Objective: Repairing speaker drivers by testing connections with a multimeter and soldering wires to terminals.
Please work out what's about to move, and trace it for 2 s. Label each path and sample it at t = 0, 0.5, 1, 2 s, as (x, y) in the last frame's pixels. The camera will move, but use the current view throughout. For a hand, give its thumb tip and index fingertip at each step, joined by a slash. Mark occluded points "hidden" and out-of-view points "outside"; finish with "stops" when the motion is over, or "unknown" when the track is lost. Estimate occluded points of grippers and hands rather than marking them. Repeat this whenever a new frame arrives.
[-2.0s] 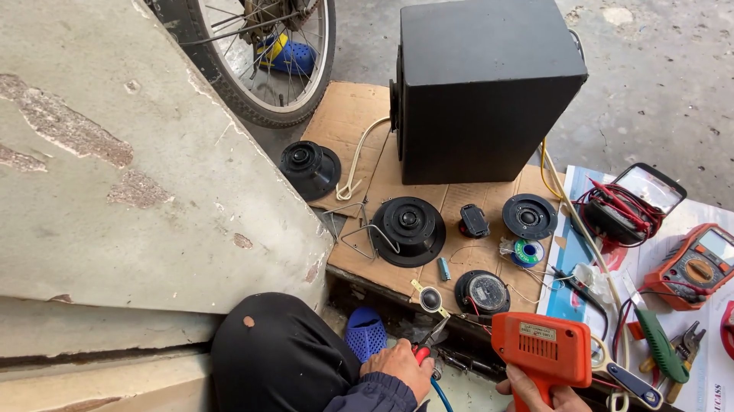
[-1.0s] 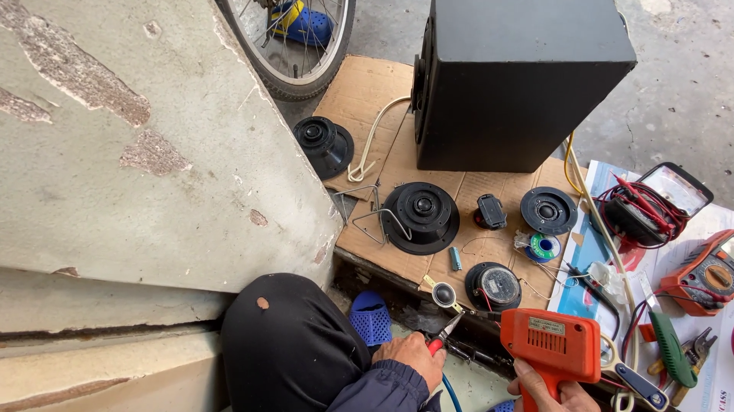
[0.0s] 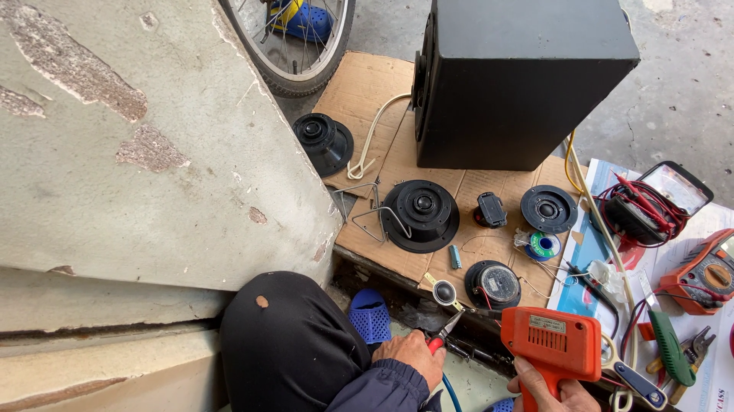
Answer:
orange soldering gun: (552, 346) (550, 346) (551, 346) (580, 349)
right hand: (516, 356)/(525, 354) (516, 357)/(527, 351) (516, 357)/(525, 353) (539, 355)/(537, 356)

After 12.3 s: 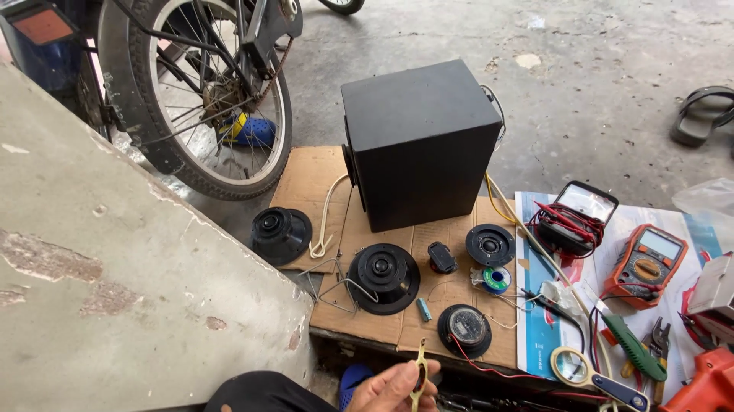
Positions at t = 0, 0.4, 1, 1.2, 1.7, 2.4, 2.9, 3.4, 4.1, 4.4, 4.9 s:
tweeter dome diaphragm with yellow tabs: (420, 377) (429, 382) (440, 389) (439, 391) (437, 391) (429, 397) (416, 394) (418, 397) (419, 401) (420, 406) (421, 407)

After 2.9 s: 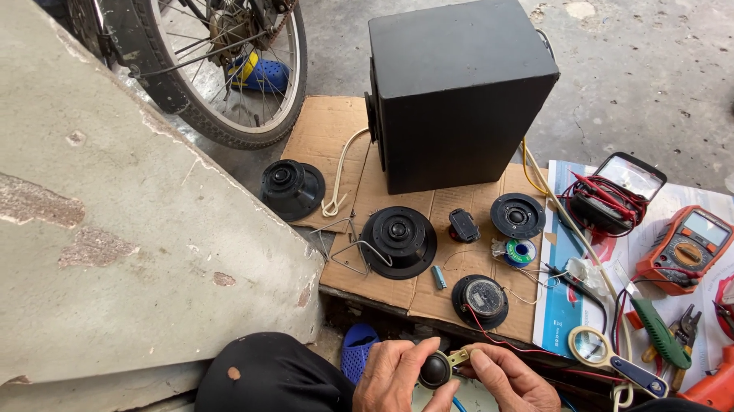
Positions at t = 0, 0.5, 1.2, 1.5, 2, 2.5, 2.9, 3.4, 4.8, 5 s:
tweeter dome diaphragm with yellow tabs: (435, 370) (437, 373) (437, 376) (438, 382) (439, 382) (437, 383) (438, 382) (439, 381) (427, 356) (427, 356)
left hand: (453, 376)/(438, 341) (446, 371)/(440, 346) (449, 381)/(437, 346) (457, 387)/(440, 358) (450, 378)/(450, 371) (461, 397)/(440, 359) (457, 396)/(439, 354) (459, 392)/(446, 360) (424, 342)/(426, 347) (424, 343)/(426, 346)
right hand: (473, 353)/(462, 349) (474, 357)/(462, 349) (473, 361)/(467, 353) (474, 357)/(466, 360) (474, 358)/(463, 363) (474, 358)/(465, 362) (474, 359)/(464, 361) (477, 359)/(468, 358) (456, 388)/(448, 385) (455, 388)/(449, 390)

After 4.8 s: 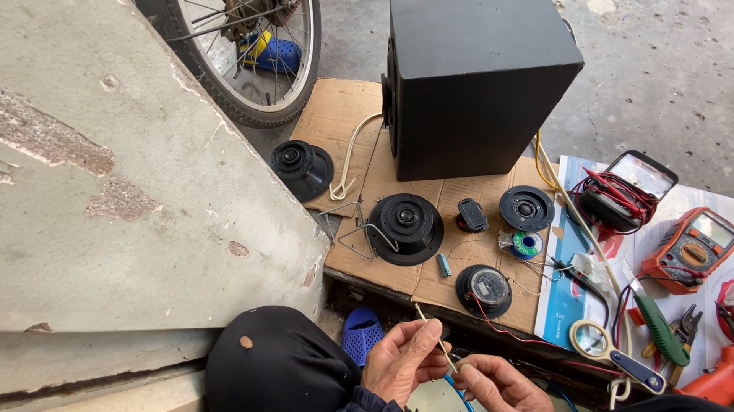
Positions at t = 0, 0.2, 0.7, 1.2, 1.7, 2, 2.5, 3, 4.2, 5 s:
tweeter dome diaphragm with yellow tabs: (436, 338) (436, 338) (441, 338) (445, 339) (443, 340) (449, 352) (454, 362) (454, 362) (446, 341) (445, 342)
left hand: (435, 323)/(435, 329) (436, 324)/(435, 328) (438, 335)/(447, 317) (440, 339)/(452, 316) (445, 341)/(452, 317) (468, 365)/(455, 325) (471, 376)/(462, 333) (472, 374)/(464, 337) (441, 338)/(450, 316) (437, 337)/(441, 328)
right hand: (462, 370)/(455, 367) (462, 370)/(456, 373) (471, 363)/(466, 364) (475, 363)/(473, 361) (469, 365)/(464, 363) (501, 353)/(493, 339) (496, 359)/(484, 354) (496, 357)/(486, 352) (462, 368)/(461, 371) (466, 371)/(458, 378)

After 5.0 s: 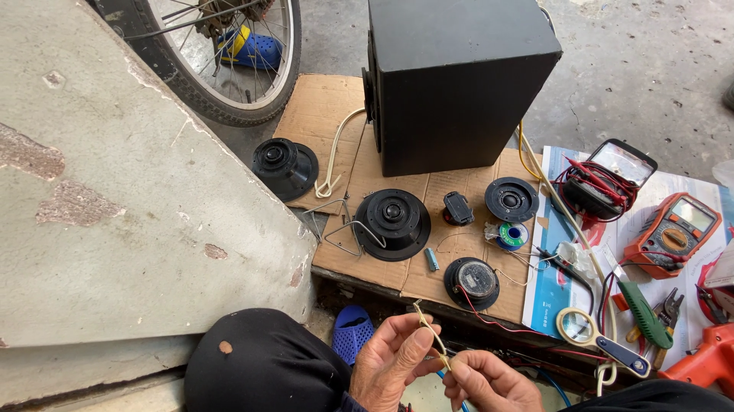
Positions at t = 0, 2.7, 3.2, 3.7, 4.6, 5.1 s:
tweeter dome diaphragm with yellow tabs: (434, 336) (425, 345) (438, 345) (446, 348) (447, 356) (432, 367)
left hand: (425, 333)/(429, 323) (407, 323)/(410, 322) (428, 340)/(428, 338) (440, 352)/(441, 352) (443, 356)/(446, 355) (443, 359)/(448, 355)

